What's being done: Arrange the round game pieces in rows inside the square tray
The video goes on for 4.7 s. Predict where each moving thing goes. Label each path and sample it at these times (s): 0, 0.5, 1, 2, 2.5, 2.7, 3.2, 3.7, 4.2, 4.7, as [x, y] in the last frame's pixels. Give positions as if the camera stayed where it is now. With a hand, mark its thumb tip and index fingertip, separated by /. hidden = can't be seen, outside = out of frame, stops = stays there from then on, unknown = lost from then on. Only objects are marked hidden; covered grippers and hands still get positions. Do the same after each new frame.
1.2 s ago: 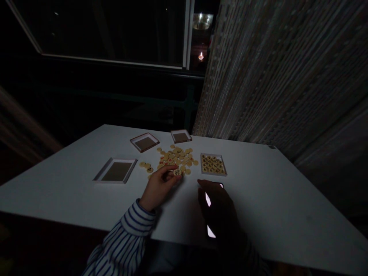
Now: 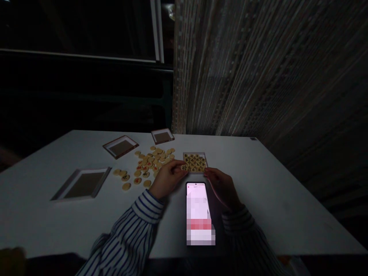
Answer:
round wooden game piece with dark character: [184, 167] [191, 163] [190, 163] [194, 164] [193, 163] [194, 164] [205, 161] [206, 164] [208, 159] [206, 154]
left hand: [188, 171]/[187, 165] [196, 167]/[194, 161] [194, 166]/[192, 161] [194, 166]/[196, 164] [194, 164]/[195, 163] [192, 163]/[193, 162] [186, 163]/[186, 159] [185, 167]/[187, 160] stops
right hand: [208, 173]/[204, 170] [207, 173]/[203, 171] [195, 164]/[192, 163] [197, 164]/[195, 165] [196, 164]/[193, 163] [193, 168]/[191, 162] [202, 164]/[203, 159] [206, 165]/[206, 163] [209, 162]/[208, 157] [206, 156]/[205, 151]

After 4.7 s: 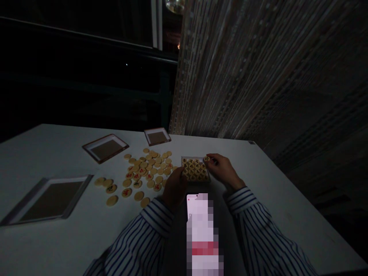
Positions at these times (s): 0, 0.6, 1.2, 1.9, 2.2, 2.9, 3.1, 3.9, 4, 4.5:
right hand: [208, 162]/[206, 156] [206, 162]/[204, 159] stops

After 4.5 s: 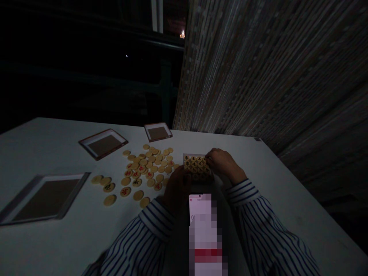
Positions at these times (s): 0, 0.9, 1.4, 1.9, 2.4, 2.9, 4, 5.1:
right hand: [208, 158]/[207, 158] [202, 159]/[201, 158] [201, 159]/[201, 159] [201, 159]/[202, 159] [207, 158]/[205, 156] [208, 159]/[206, 158] [212, 178]/[209, 173] [212, 179]/[209, 174]

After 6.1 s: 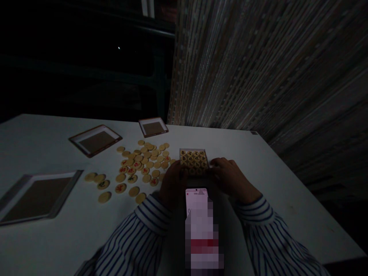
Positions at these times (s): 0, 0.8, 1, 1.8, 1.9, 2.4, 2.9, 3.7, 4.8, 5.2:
left hand: [184, 170]/[189, 169] [182, 173]/[186, 168] [183, 173]/[187, 167] [177, 164]/[178, 158] [172, 161]/[171, 154] [135, 168]/[134, 161] [135, 200]/[131, 192] [134, 204]/[134, 196] [154, 187]/[152, 179] [155, 185]/[153, 178]
right hand: [211, 176]/[208, 174] [215, 177]/[208, 173] [214, 178]/[208, 173] [217, 165]/[215, 164] [219, 163]/[216, 162] [220, 165]/[216, 163] [216, 166]/[213, 165] [207, 182]/[202, 179] [179, 168]/[175, 165] [173, 176]/[173, 177]

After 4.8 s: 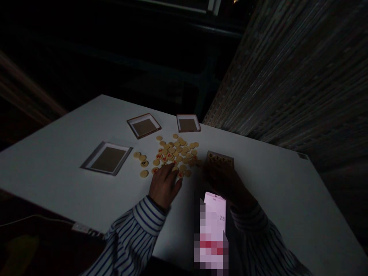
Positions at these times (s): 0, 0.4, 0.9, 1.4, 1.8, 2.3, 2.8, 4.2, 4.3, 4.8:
left hand: [180, 179]/[179, 172] [181, 179]/[181, 172] [182, 179]/[181, 173] [182, 180]/[181, 173] [182, 180]/[182, 174] [184, 181]/[185, 172] [187, 182]/[189, 175] [218, 172]/[218, 166] [218, 174]/[218, 167] [220, 182]/[222, 178]
right hand: [205, 172]/[202, 168] [198, 177]/[197, 177] [198, 179]/[196, 178] [199, 179]/[196, 176] [199, 179]/[196, 176] [202, 179]/[198, 176] [215, 185]/[210, 181] [238, 180]/[233, 178] [237, 180]/[232, 178] [227, 183]/[224, 177]

